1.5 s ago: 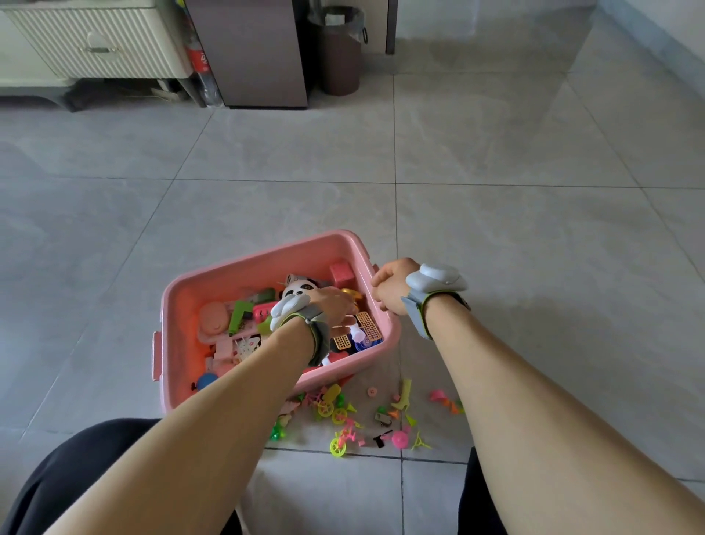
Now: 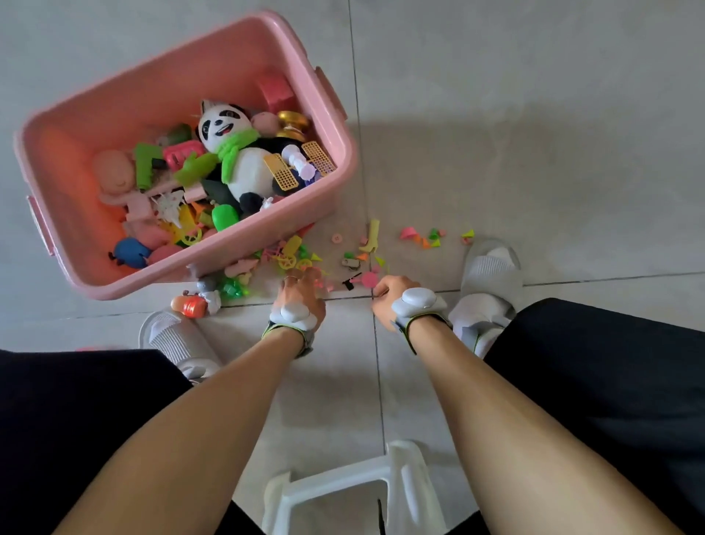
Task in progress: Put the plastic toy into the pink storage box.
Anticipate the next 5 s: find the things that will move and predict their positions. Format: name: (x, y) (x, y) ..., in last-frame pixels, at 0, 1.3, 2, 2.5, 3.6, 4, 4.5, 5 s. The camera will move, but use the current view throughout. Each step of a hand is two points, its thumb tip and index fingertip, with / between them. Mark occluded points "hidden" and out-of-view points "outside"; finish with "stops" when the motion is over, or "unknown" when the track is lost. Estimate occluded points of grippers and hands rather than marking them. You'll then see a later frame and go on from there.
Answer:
pink and yellow toy bicycle: (319, 283) (315, 284) (277, 193) (254, 156) (172, 158) (193, 120) stops
round pink toy: (370, 280) (359, 280) (326, 179) (298, 120) hidden hidden hidden hidden
left hand: (318, 298)/(318, 273) (317, 301)/(311, 287) (264, 222)/(260, 188) (246, 171)/(231, 148) (166, 187)/(168, 188) (180, 260)/(189, 253) (173, 318)/(177, 319) (201, 315)/(200, 296)
right hand: (384, 305)/(373, 295) (356, 289)/(355, 294) (324, 201)/(321, 189) (304, 140)/(313, 123) (230, 192)/(215, 186) (202, 240)/(184, 242) (209, 308)/(198, 307) (252, 304)/(252, 297)

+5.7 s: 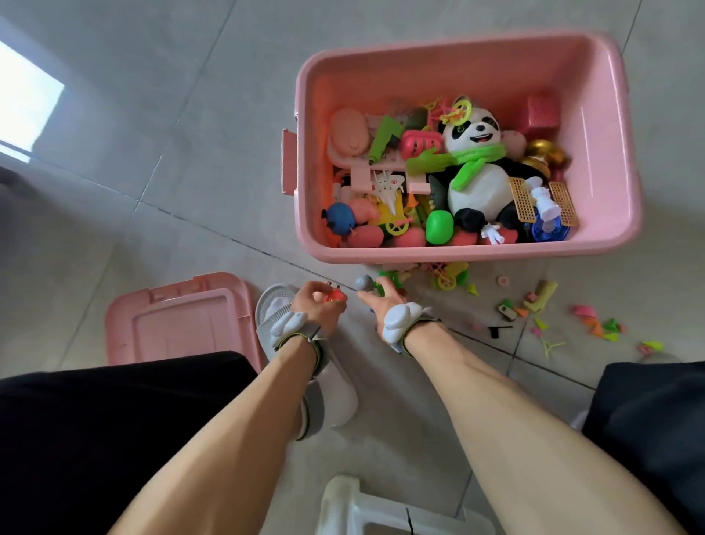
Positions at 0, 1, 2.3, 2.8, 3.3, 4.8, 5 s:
orange-red toy figure: (333, 296) (352, 298) (348, 221) (340, 203) (333, 188) stops
gray and white toy figure: (367, 285) (386, 291) (413, 197) (399, 182) stops
translucent green toy: (389, 280) (389, 280) (389, 280) (389, 280) (389, 280) (436, 328) (429, 334)
left hand: (347, 294)/(335, 292) (365, 306)/(352, 295) (348, 231)/(353, 211) (351, 209)/(350, 189) (395, 292)/(399, 290) (440, 339)/(432, 316) (440, 347)/(426, 330)
right hand: (372, 306)/(364, 289) (390, 317)/(386, 303) (426, 197)/(446, 206) (421, 210)/(422, 208) (459, 307)/(457, 301) (504, 351)/(509, 325) (489, 336)/(499, 311)

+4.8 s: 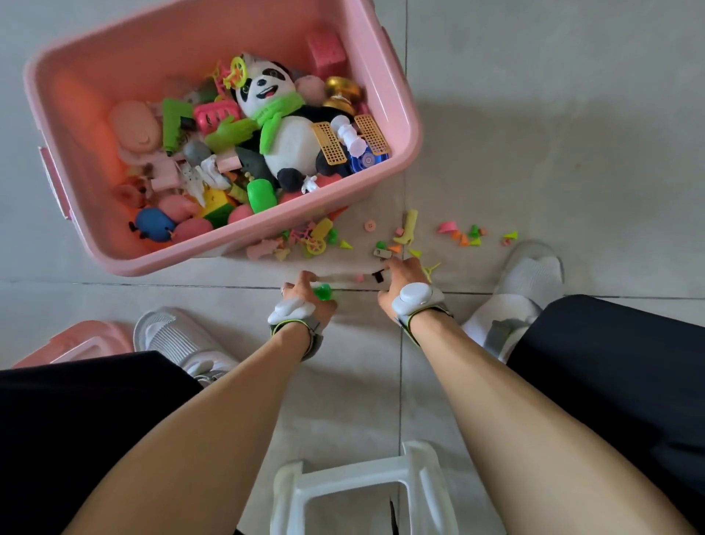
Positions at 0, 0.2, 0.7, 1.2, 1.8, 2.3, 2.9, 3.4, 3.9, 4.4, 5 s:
translucent green toy: (323, 292) (322, 300) (312, 297) (314, 295) (317, 287) (313, 275) (231, 195) (239, 169) (241, 187) stops
left hand: (328, 301)/(317, 283) (334, 309)/(321, 297) (326, 306)/(310, 292) (329, 302)/(311, 292) (328, 304)/(321, 288) (308, 306)/(316, 272) (213, 235)/(210, 195) (236, 194)/(222, 166) (220, 197)/(220, 167) (326, 311)/(337, 301) (371, 290)/(384, 271)
right hand: (386, 290)/(387, 263) (371, 281)/(376, 254) (359, 280)/(355, 269) (363, 285)/(359, 273) (360, 280)/(354, 278) (363, 274)/(347, 278) (263, 198)/(242, 205) (250, 140)/(247, 99) (274, 173)/(279, 166) (388, 303)/(377, 291) (465, 317)/(453, 299)

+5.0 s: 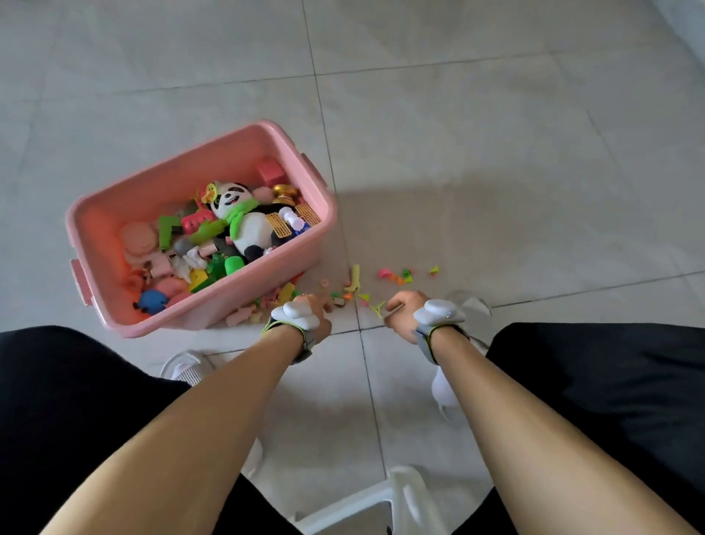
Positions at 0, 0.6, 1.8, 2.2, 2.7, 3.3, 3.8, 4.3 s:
small gray-green toy car: (328, 307) (328, 307) (341, 311) (337, 316) (314, 315) (264, 234) (220, 163) hidden
thin lime forked toy piece: (377, 308) (376, 311) hidden (368, 329) (355, 296) (303, 211) (259, 153) hidden
left hand: (322, 318)/(332, 305) (334, 309)/(341, 295) (345, 312)/(343, 309) (344, 316)/(332, 319) (317, 317)/(307, 313) (238, 248)/(231, 243) (233, 166)/(218, 166) (249, 206)/(251, 206)
right hand: (394, 323)/(386, 315) (380, 315)/(375, 305) (382, 313)/(383, 306) (372, 323)/(369, 319) (364, 303)/(347, 296) (307, 212)/(298, 202) (264, 155)/(253, 137) (278, 179)/(261, 177)

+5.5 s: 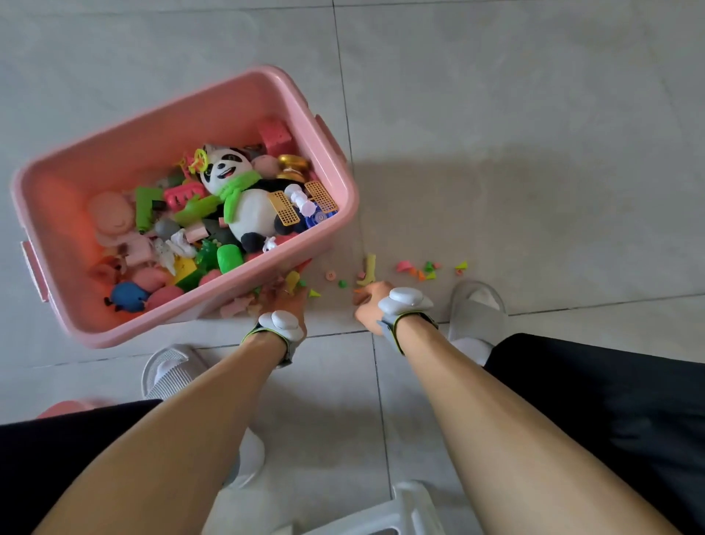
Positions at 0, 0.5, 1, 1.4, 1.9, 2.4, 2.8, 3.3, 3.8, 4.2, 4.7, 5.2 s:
yellow-wheeled pink toy bicycle: hidden hidden (278, 331) (275, 333) (275, 330) (276, 328) (277, 331) (280, 307) (232, 192) (235, 161) (236, 154) (231, 160)
small lime cone: (314, 293) (314, 293) hidden hidden hidden hidden (314, 300) (309, 266) (280, 136) (273, 107) hidden hidden
right hand: (360, 309)/(356, 296) (321, 314)/(322, 306) (305, 310)/(300, 284) (299, 302)/(293, 282) (306, 304)/(304, 295) (317, 301)/(318, 294) (316, 312)/(313, 302) (316, 286)/(311, 273) (291, 163)/(285, 147) (279, 125)/(265, 110) (303, 142)/(297, 139) (296, 143)/(283, 141)

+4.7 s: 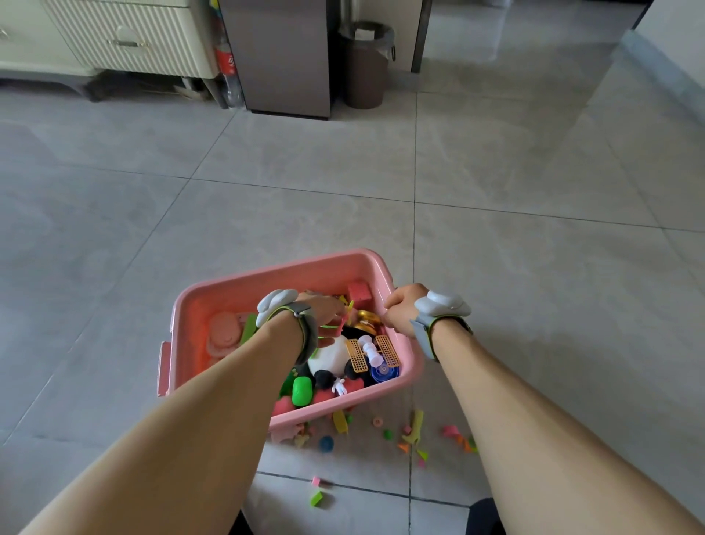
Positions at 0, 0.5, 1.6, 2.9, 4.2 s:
small lime wedge piece: (423, 454) (423, 454) (423, 454) (423, 454) (446, 405)
left hand: (344, 321)/(346, 317) (338, 315)/(340, 309) (315, 517)/(322, 484) (379, 468)/(379, 464) (401, 445)/(411, 448)
right hand: (389, 315)/(382, 309) (386, 319)/(375, 312) (400, 510)/(385, 491) (425, 477)/(427, 449) (453, 420)/(441, 414)

